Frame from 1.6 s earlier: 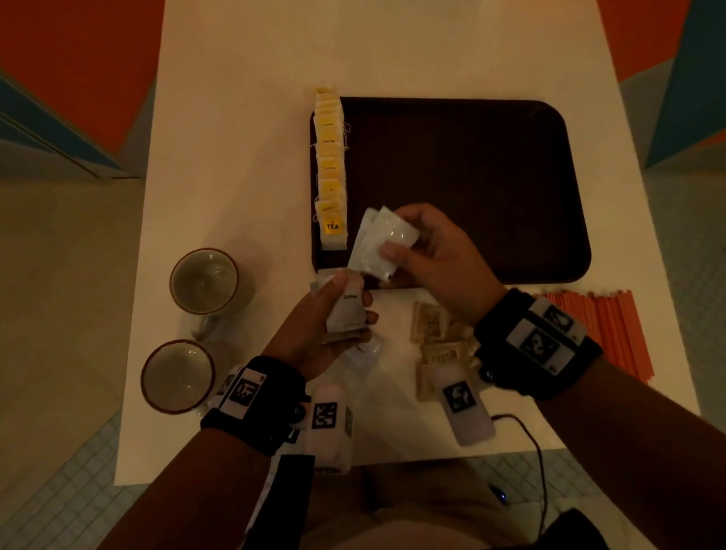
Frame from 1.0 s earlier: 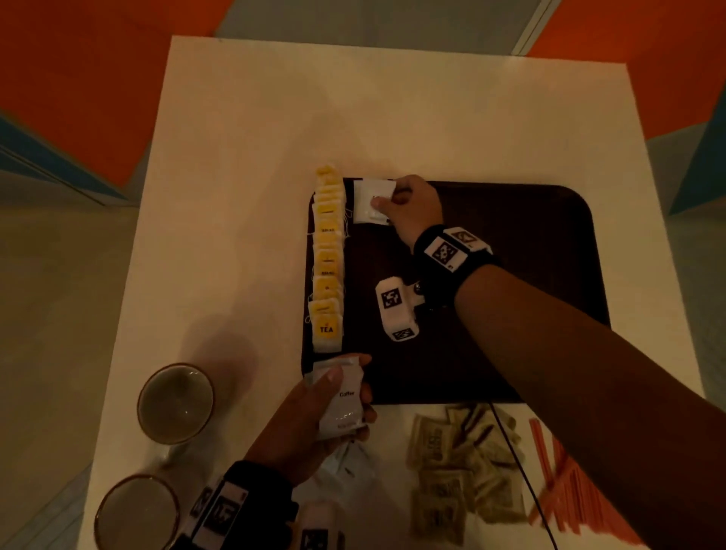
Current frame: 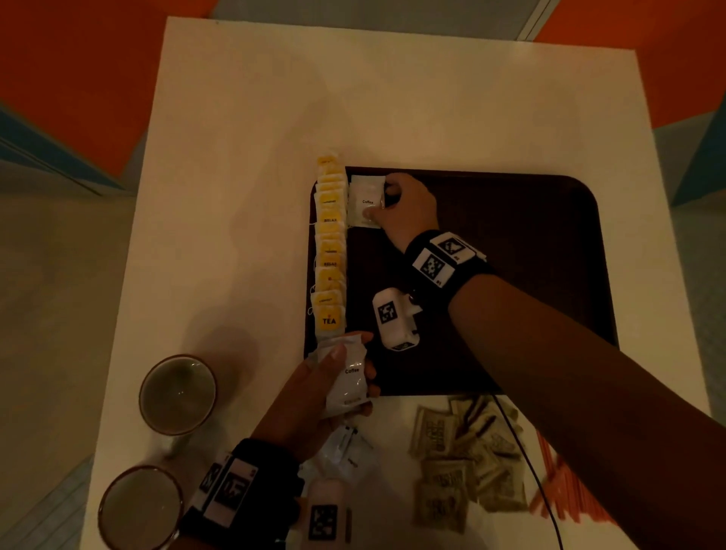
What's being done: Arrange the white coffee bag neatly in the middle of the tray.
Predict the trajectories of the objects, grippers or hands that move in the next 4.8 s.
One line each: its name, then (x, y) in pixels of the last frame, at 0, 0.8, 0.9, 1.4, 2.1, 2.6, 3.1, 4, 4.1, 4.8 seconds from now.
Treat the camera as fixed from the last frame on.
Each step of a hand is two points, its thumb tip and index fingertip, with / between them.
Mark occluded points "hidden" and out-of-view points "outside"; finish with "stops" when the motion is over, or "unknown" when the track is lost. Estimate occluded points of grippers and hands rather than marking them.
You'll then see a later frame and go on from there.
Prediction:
stack of white coffee sachets: (345, 374) (350, 349) (350, 350) (339, 359) (332, 357) (336, 359) stops
small bunch of white coffee sachets: hidden hidden hidden (350, 322) (366, 221) (366, 228) (365, 229) (365, 234) (364, 232) (365, 223)
left hand: (344, 355)/(374, 340) (316, 316)/(365, 313) (314, 313)/(364, 311) (304, 312)/(363, 314) (307, 322)/(359, 318) (315, 326)/(363, 321) stops
right hand: (364, 207)/(387, 179) (350, 357)/(349, 314) (351, 357)/(347, 317) (354, 324)/(360, 275) (364, 220)/(378, 201) (375, 220)/(383, 204) (374, 213)/(386, 197) (365, 262)/(380, 235) (364, 252)/(377, 230) (367, 244)/(381, 220)

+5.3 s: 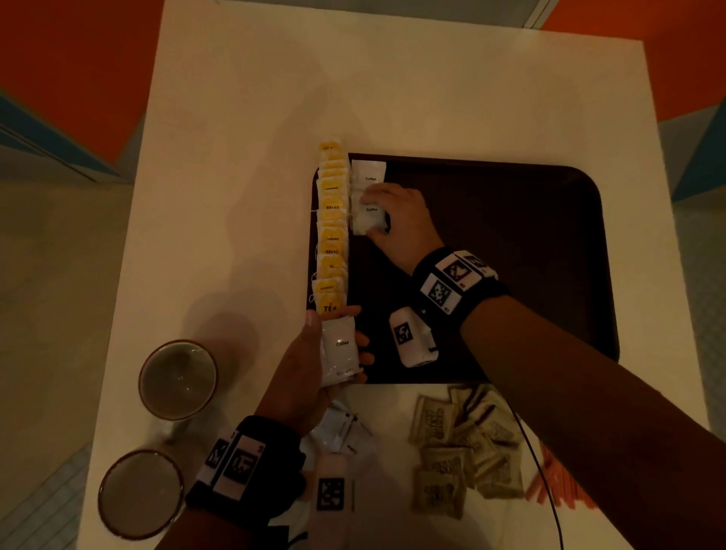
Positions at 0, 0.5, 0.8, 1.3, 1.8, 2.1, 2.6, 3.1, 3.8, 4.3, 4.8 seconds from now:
small bunch of white coffee sachets: (368, 213) (367, 223) (369, 219) (367, 224) (367, 224) (367, 224) (367, 224) (364, 210) (372, 201) (371, 197) (367, 197)
small bunch of white coffee sachets: hidden hidden hidden hidden hidden (362, 338) (381, 225) (381, 215) (380, 229) (373, 227) (367, 224)
left hand: (320, 315)/(364, 312) (325, 315)/(367, 313) (309, 310)/(363, 311) (308, 310)/(366, 310) (313, 307)/(367, 305) (311, 302)/(373, 311) (313, 316)/(366, 330) (312, 315)/(363, 327) stops
right hand: (369, 234)/(359, 202) (365, 243)/(363, 216) (365, 231)/(367, 208) (345, 352)/(340, 319) (344, 354)/(342, 320) (350, 357)/(344, 327) (376, 230)/(391, 213) (383, 220)/(392, 205) (382, 231)/(393, 217) (380, 227)/(391, 198) (370, 219)/(384, 190)

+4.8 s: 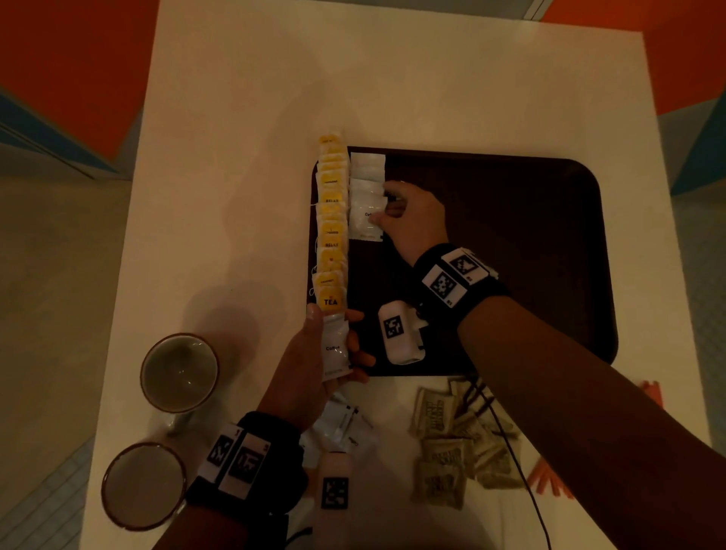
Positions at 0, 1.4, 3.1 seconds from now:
right hand: (370, 212)/(383, 183) (371, 240)/(375, 210) unknown

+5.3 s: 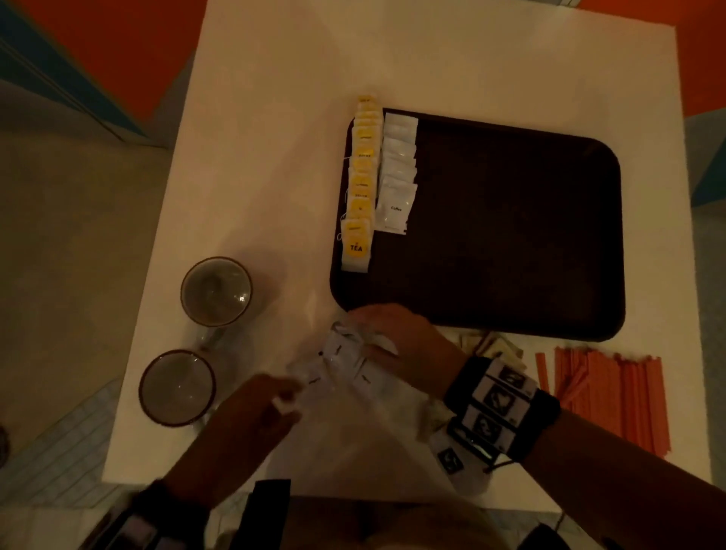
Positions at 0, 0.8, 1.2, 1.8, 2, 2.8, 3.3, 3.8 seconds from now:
white coffee sachet: (311, 379) (297, 359) (305, 330) (369, 314) (368, 306) (353, 333) (324, 330) (314, 343)
white coffee sachet: hidden (353, 335) (373, 321) (423, 287) (417, 303) (426, 285) hidden hidden
white coffee sachet: (370, 380) (370, 380) (370, 380) (370, 380) (370, 380) (370, 380) (370, 380) (378, 350)

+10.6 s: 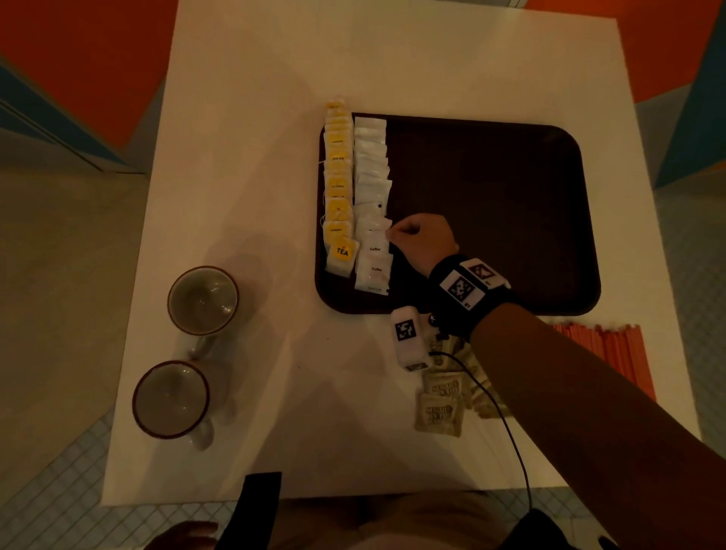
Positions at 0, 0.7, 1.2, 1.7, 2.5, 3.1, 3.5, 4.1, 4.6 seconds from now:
white coffee sachet: hidden (372, 243) (372, 243) (372, 243) (370, 225) stops

